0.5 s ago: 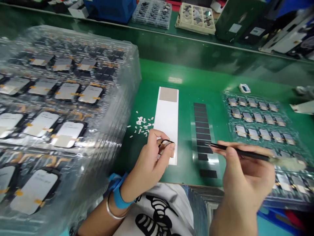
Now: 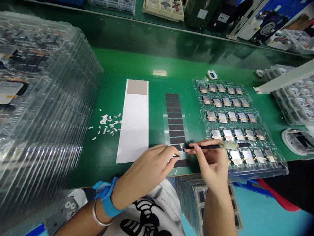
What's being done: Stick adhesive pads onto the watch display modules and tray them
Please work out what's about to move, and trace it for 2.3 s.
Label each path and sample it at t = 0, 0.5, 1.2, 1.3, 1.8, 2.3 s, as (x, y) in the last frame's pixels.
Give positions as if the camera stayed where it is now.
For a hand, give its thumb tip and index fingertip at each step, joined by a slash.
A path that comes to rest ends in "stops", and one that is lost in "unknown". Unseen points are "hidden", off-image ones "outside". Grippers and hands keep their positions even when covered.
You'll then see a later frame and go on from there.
black tweezers with wrapped end: (213, 147) (212, 147) (223, 165) (220, 164) (213, 173) (209, 169)
watch display module: (174, 157) (175, 154) (167, 149) (165, 149) (163, 146) (162, 145)
left hand: (176, 158)/(179, 160) (176, 156)/(179, 156) (170, 152)/(178, 146) (168, 151)/(177, 148) (165, 150)/(174, 131) (163, 149)/(173, 129)
right hand: (194, 146)/(201, 145) (195, 146)/(200, 146) (203, 155)/(217, 161) (197, 154)/(211, 160) (185, 156)/(202, 165) (183, 154)/(199, 161)

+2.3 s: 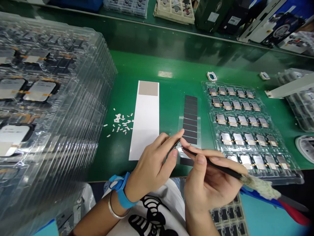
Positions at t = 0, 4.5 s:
black tweezers with wrapped end: (227, 170) outside
clear plastic module tray: (244, 128) (253, 127)
right hand: (197, 155)/(216, 162) (308, 133)/(298, 132)

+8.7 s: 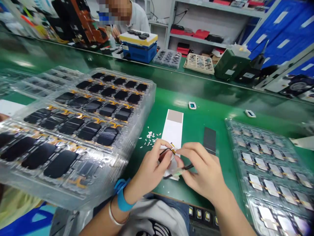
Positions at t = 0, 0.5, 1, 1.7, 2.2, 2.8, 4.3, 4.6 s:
black tweezers with wrapped end: (181, 170) (176, 165) (184, 145) (182, 141) (185, 147) (194, 136) (203, 115) (209, 154)
watch display module: (167, 153) (166, 153) (170, 161) (163, 151) (164, 154) (168, 154) (169, 153) (165, 154)
gray adhesive pad: hidden hidden hidden hidden hidden hidden (179, 121) (174, 147)
left hand: (172, 150)/(172, 151) (169, 151)/(172, 152) (174, 159)/(176, 164) (165, 150)/(164, 152) (167, 152)/(166, 153) (169, 152)/(169, 154) (171, 154)/(172, 154) (169, 148)/(166, 148)
right hand: (182, 157)/(178, 154) (178, 151)/(173, 148) (176, 140)/(175, 143) (167, 149)/(169, 155) (166, 151)/(167, 154) (190, 129)/(185, 140) (192, 114)/(197, 114) (194, 148)/(198, 148)

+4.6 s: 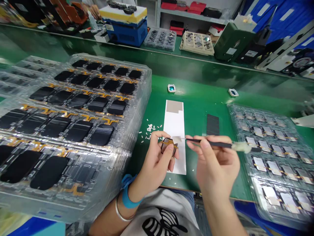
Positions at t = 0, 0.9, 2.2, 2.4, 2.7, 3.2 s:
black tweezers with wrapped end: (221, 145) (210, 161) hidden hidden (245, 98) (235, 98)
gray adhesive pad: (179, 140) (172, 143) hidden hidden hidden hidden
right hand: (202, 139)/(207, 139) (193, 150)/(201, 154) unknown

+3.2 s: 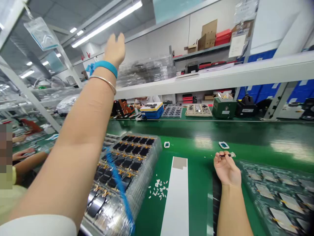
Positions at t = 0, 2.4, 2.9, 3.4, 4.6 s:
black tweezers with wrapped end: (227, 155) hidden hidden (182, 214) (177, 214)
watch display module: hidden hidden hidden (170, 205) (168, 199)

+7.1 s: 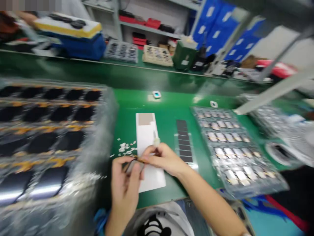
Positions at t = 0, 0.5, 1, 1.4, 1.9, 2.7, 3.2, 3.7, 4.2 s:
black tweezers with wrapped end: (156, 142) (155, 146) (158, 147) (158, 151) (168, 129) (162, 116) (171, 118) (179, 153) (175, 161)
watch display module: (133, 165) (134, 166) (134, 166) (135, 166) (141, 165) (148, 164) (140, 165) stops
gray adhesive pad: hidden hidden hidden hidden hidden (143, 123) (145, 130) (148, 160) (142, 166)
left hand: (137, 164)/(131, 164) (138, 164)/(136, 164) (136, 164)/(135, 163) (137, 163)/(136, 163) (144, 163)/(142, 162) (150, 165)/(151, 164) (144, 160)/(141, 161) (147, 162)/(141, 163) (137, 162)/(140, 161)
right hand: (136, 162)/(139, 165) (138, 162)/(143, 166) (136, 164)/(141, 165) (139, 159)/(142, 165) (162, 122)/(157, 133) (149, 117)/(155, 118) (157, 122)/(163, 121) (167, 151)/(172, 152) (161, 159)/(166, 160)

